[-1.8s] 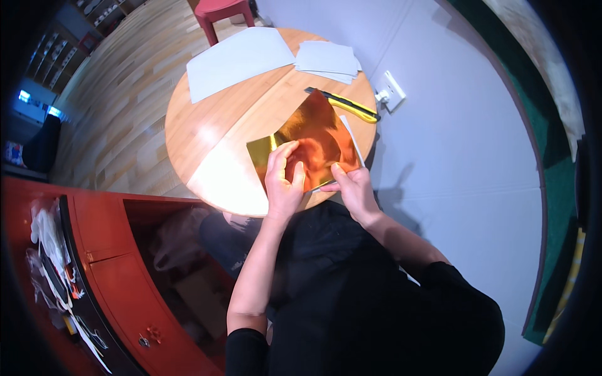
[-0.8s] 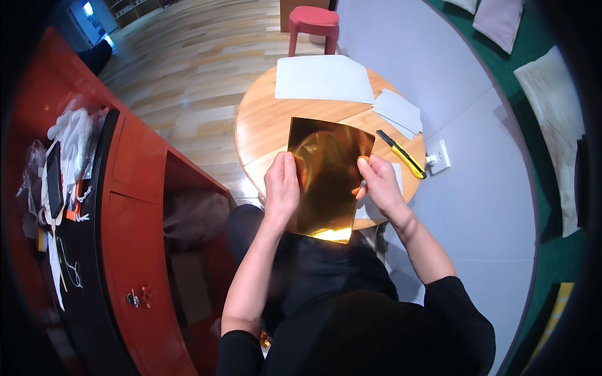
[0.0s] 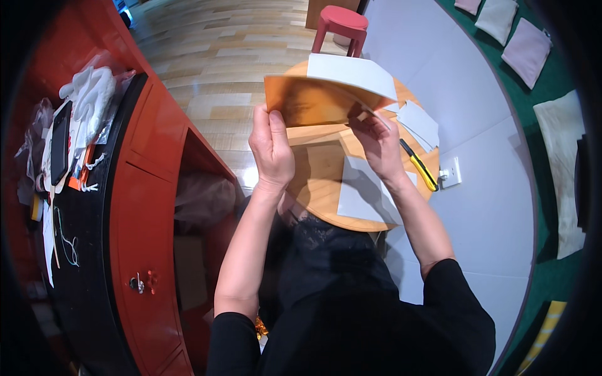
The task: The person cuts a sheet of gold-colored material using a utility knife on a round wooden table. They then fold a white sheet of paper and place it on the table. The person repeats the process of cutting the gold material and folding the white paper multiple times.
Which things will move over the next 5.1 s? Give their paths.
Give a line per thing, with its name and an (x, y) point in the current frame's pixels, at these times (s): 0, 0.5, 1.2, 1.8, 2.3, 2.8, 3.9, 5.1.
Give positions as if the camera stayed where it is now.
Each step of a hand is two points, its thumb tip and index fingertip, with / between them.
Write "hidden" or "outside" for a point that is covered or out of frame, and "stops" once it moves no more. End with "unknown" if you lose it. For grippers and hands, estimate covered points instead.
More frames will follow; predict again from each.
gold foil sheets: (322, 100) (336, 92) (321, 155) (317, 159) (320, 157) (322, 151) (327, 180) (304, 184)
left hand: (275, 111)/(281, 112) (288, 101)/(292, 98) (294, 170)/(287, 151) (297, 173)/(294, 158) (299, 175)/(295, 159) (294, 160)/(259, 142) (300, 173)/(295, 158) (289, 175)/(289, 169)
right hand: (351, 129)/(351, 124) (352, 117)/(348, 111) (347, 149)/(351, 157) (344, 152)/(352, 149) (337, 134)/(340, 140) (343, 133)/(344, 134) (344, 155)/(346, 142) (322, 164)/(318, 169)

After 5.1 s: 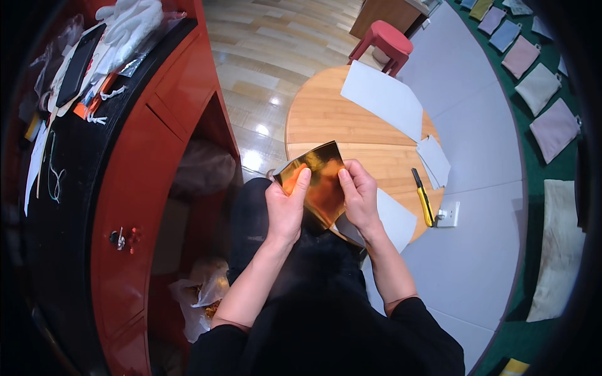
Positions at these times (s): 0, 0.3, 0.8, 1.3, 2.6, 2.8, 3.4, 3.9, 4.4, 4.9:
gold foil sheets: (318, 183) (319, 184) (322, 194) (324, 201) (325, 234) (327, 234) (309, 204) (324, 194) (319, 210) (324, 207)
left hand: (307, 170)/(307, 165) (309, 173)/(310, 166) (315, 178)/(317, 173) (318, 179)/(309, 167) (310, 197)/(321, 193) (312, 197)/(321, 191) (297, 191)/(295, 182) (328, 210)/(324, 203) (312, 198)/(308, 191) (292, 180)/(294, 177)
right hand: (341, 170)/(335, 173) (342, 170)/(335, 160) (344, 166)/(340, 139) (347, 167)/(339, 153) (343, 187)/(325, 167) (342, 188)/(327, 173) (353, 177)/(338, 152) (346, 187)/(336, 158) (344, 187)/(339, 183) (353, 176)/(349, 185)

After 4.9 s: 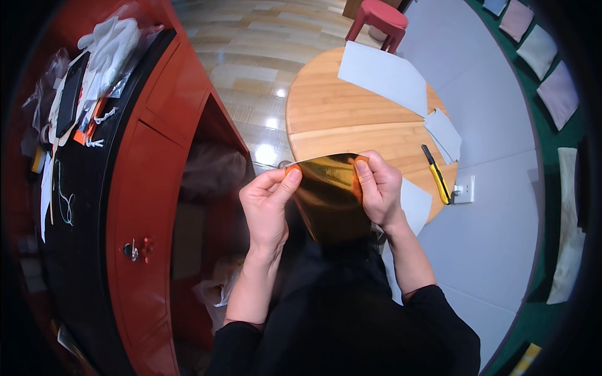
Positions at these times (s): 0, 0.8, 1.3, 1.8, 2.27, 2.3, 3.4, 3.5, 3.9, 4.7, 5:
gold foil sheets: (330, 196) (337, 187) (329, 182) (325, 168) (306, 141) (307, 142) (318, 137) (318, 138) (312, 137) (333, 175) (336, 175)
left hand: (294, 172)/(297, 168) (315, 176)/(311, 179) (306, 173)/(304, 170) (312, 185)/(312, 179) (298, 166)/(295, 159) (298, 165)/(295, 158) (300, 170)/(302, 169) (298, 168)/(300, 168) (281, 146)/(278, 140) (311, 152)/(305, 143) (307, 151)/(308, 147)
right hand: (358, 161)/(354, 170) (365, 148)/(362, 161) (358, 142)/(354, 152) (354, 130)/(361, 149) (341, 143)/(319, 153) (339, 145)/(317, 157) (347, 156)/(345, 163) (346, 156)/(344, 162) (332, 175)/(331, 184) (349, 162)/(347, 164) (352, 164)/(346, 160)

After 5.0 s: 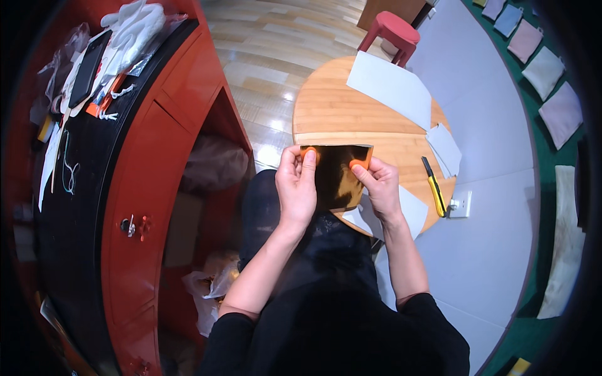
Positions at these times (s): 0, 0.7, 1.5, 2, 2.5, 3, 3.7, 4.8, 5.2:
gold foil sheets: (337, 176) (338, 166) (342, 170) (333, 175) (326, 170) (314, 165) (268, 180) (340, 172) (348, 169)
white paper sheet: (404, 209) (404, 209) (404, 209) (404, 209) (404, 209) (404, 209) (389, 209) (383, 98) (383, 98)
left hand: (311, 150)/(312, 146) (314, 151)/(309, 145) (317, 140)/(315, 136) (307, 139)/(308, 140) (295, 131)/(293, 131) (284, 131)/(282, 129) (240, 146)/(243, 147) (345, 135)/(342, 133) (362, 138)/(357, 133)
right hand: (352, 167)/(347, 162) (351, 167)/(350, 162) (354, 149)/(353, 142) (355, 141)/(348, 150) (344, 161)/(341, 173) (336, 190)/(333, 196) (390, 241)/(379, 211) (359, 150)/(361, 148) (372, 159)/(373, 149)

